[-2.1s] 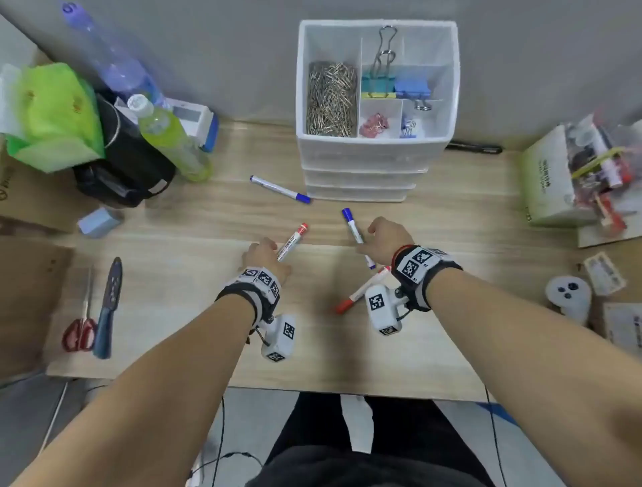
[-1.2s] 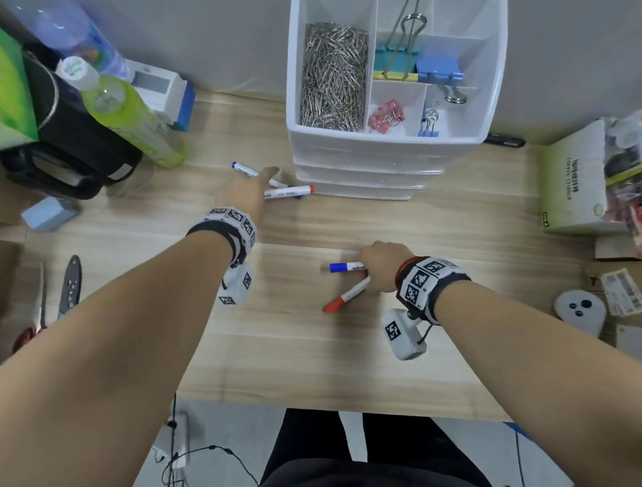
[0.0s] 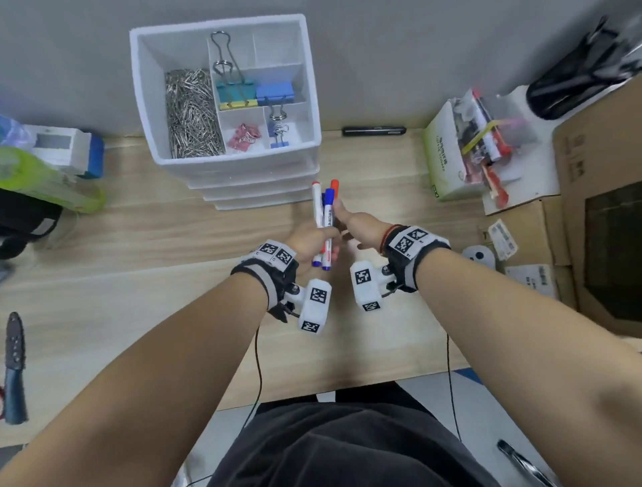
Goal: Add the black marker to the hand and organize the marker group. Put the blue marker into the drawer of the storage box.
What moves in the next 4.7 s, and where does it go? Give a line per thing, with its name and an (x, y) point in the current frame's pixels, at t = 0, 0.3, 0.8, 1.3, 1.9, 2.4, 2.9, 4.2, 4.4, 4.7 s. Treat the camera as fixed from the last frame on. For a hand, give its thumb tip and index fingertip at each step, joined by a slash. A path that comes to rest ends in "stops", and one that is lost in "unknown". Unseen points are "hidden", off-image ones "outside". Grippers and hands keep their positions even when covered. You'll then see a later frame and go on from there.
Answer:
red-capped white marker: (318, 206) (319, 205) (309, 217) (262, 242) (230, 264) (239, 259) (253, 260) (267, 245) (270, 249) (262, 254)
red-capped white marker: (334, 204) (331, 218) (321, 226) (280, 242) (248, 272) (267, 265) (276, 267) (267, 256) (267, 259) (258, 263)
blue-capped white marker: (318, 246) (313, 239) (304, 254) (264, 287) (224, 309) (255, 257) (284, 236) (312, 243) (310, 241) (286, 229)
blue-capped white marker: (328, 229) (322, 229) (312, 240) (273, 271) (231, 296) (259, 265) (288, 247) (310, 252) (308, 251) (287, 239)
black marker: (373, 131) (373, 131) (365, 181) (285, 257) (245, 293) (265, 280) (277, 285) (267, 269) (267, 273) (263, 273)
left hand: (336, 235)/(338, 230) (340, 232)/(327, 235) (330, 242)/(327, 241) (289, 266)/(295, 260) (259, 302)/(252, 296) (264, 293)/(262, 292) (268, 290)/(263, 295) (250, 263)/(248, 252) (251, 263)/(249, 247) (255, 218)/(260, 233)
right hand: (334, 199)/(326, 230) (376, 158)/(378, 142) (365, 180)/(369, 178) (284, 257)/(293, 264) (239, 273)/(239, 264) (272, 237)/(273, 235) (290, 223)/(295, 230) (319, 229)/(321, 233) (315, 227)/(320, 234) (291, 219)/(296, 225)

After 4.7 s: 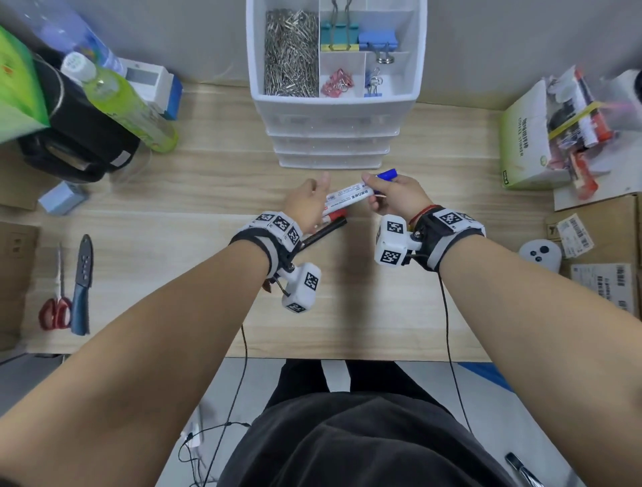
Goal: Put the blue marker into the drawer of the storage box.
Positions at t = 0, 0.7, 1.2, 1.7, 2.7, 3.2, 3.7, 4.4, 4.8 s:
blue-capped white marker: (357, 188) (298, 171) (277, 98) (297, 145) (314, 161) (273, 155) (271, 143) stops
blue-capped white marker: (356, 198) (302, 180) (279, 109) (298, 151) (322, 164) (284, 156) (281, 144) stops
clear plastic drawer: (332, 125) (332, 125) (332, 137) (321, 160) (321, 160) (321, 160) (322, 163) (327, 151) (332, 137)
left hand: (328, 172)/(326, 191) (296, 190)/(285, 190) (271, 121)/(269, 118) (288, 154)/(281, 155) (296, 151)/(279, 150) (271, 152)/(263, 142) (303, 197)/(247, 102) (292, 177)/(255, 103) (286, 148)/(254, 93)
right hand: (362, 179)/(366, 185) (331, 151)/(326, 158) (320, 153)/(317, 161) (335, 150)/(346, 160) (314, 152)/(322, 169) (290, 154)/(301, 156) (300, 161)/(309, 153) (364, 172)/(406, 159) (376, 149)/(419, 111)

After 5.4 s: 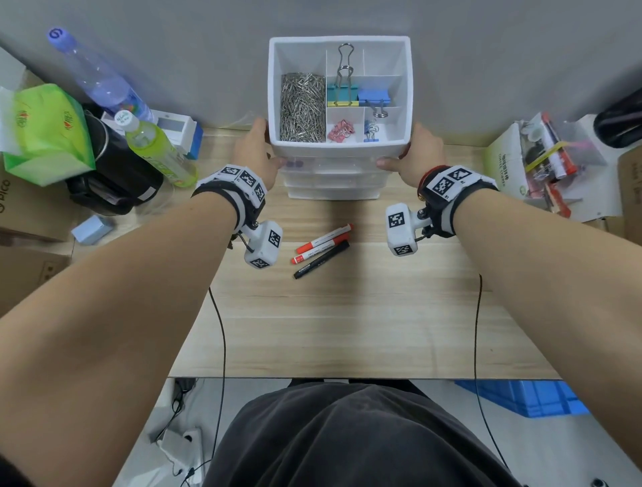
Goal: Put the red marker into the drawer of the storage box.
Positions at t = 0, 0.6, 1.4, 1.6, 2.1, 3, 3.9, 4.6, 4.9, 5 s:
red-capped white marker: (323, 239) (323, 239) (312, 227) (297, 214) (320, 225) (259, 198) (255, 193) (299, 193) (309, 202) (307, 201)
red-capped white marker: (320, 249) (320, 249) (321, 244) (323, 216) (329, 225) (269, 199) (265, 192) (307, 200) (317, 200) (315, 198)
clear plastic drawer: (334, 180) (334, 180) (334, 180) (334, 180) (334, 180) (334, 182) (335, 196) (335, 203) stops
left hand: (284, 158)/(270, 129) (304, 243)/(298, 231) (294, 244)/(289, 246) (288, 236)/(284, 238) (324, 251)/(330, 243) (277, 208)/(263, 224) (272, 200)/(259, 211) (309, 211)/(295, 215) (323, 226)/(313, 225) (323, 227)/(317, 228)
right hand: (375, 161)/(399, 133) (348, 232)/(353, 227) (343, 238)/(339, 237) (340, 228)/(342, 226) (324, 243)/(319, 239) (330, 186)/(332, 190) (326, 208)/(328, 205) (327, 215)/(330, 221) (311, 201)/(318, 211) (307, 202)/(318, 214)

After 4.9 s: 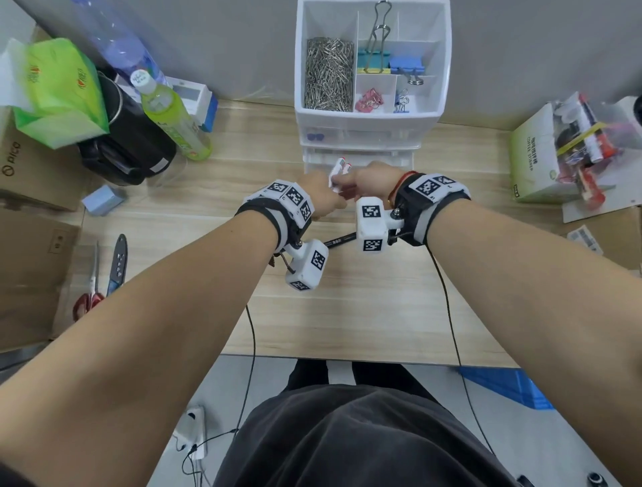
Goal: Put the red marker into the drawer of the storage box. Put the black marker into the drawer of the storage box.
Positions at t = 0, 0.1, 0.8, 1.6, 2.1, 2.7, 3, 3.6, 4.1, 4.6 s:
red-capped white marker: (336, 173) (335, 170) (312, 172) (314, 158) (314, 158) (314, 158) hidden hidden hidden hidden
red-capped white marker: (344, 172) (342, 169) (329, 174) (322, 158) (322, 158) (322, 158) hidden hidden hidden hidden
clear plastic drawer: (358, 181) (358, 181) (358, 181) (354, 180) (358, 179) (359, 159) stops
left hand: (345, 203)/(333, 202) (345, 203)/(338, 204) (318, 192)/(299, 181) (321, 209)/(294, 160) (324, 206)/(282, 130) (320, 160)/(292, 124) (322, 153)/(303, 138) (323, 150)/(304, 133) (314, 147)/(308, 134) (319, 221)/(307, 213)
right hand: (333, 176)/(339, 187) (329, 176)/(339, 190) (327, 175)/(336, 183) (364, 181)/(368, 189) (397, 211)/(427, 213) (412, 176)/(424, 163) (407, 161)/(416, 147) (402, 159)/(416, 151) (395, 162)/(408, 147) (377, 218)/(375, 213)

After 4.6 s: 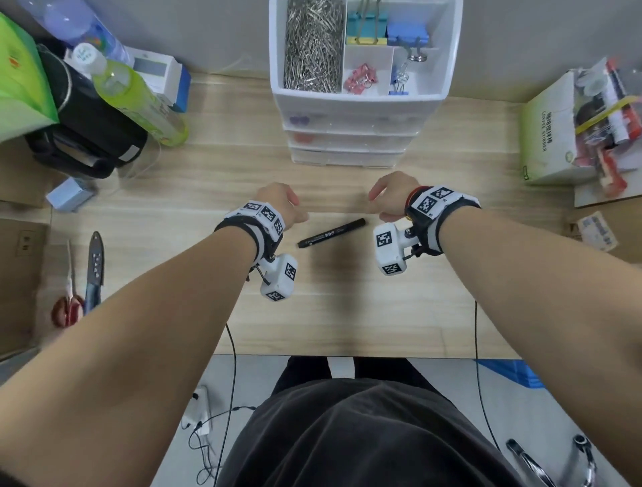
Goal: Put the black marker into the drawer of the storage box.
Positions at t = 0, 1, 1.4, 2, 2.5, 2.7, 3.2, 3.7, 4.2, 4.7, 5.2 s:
black marker: (331, 233) (264, 169) (275, 162) (283, 168) (308, 173) (313, 172) (330, 182) (301, 179) (299, 169) stops
clear plastic drawer: (344, 159) (344, 157) (344, 165) (345, 168) (343, 190) (345, 189) (345, 189) (346, 188) (346, 186) (345, 187) (347, 170)
left hand: (310, 214)/(296, 205) (268, 179)/(268, 192) (280, 170)/(279, 182) (282, 179)/(280, 183) (303, 180)/(294, 189) (312, 180)/(303, 200) (329, 194)/(317, 188) (307, 215)/(293, 189) (300, 210)/(287, 179) (309, 207)/(290, 173) (303, 175)/(281, 133)
right hand: (372, 209)/(370, 203) (338, 165)/(336, 167) (336, 186)/(337, 188) (371, 178)/(367, 171) (373, 209)/(365, 208) (372, 215)/(370, 212) (327, 185)/(330, 197) (308, 186)/(313, 167) (352, 183)/(345, 183) (397, 225)/(401, 203) (389, 179)/(413, 140)

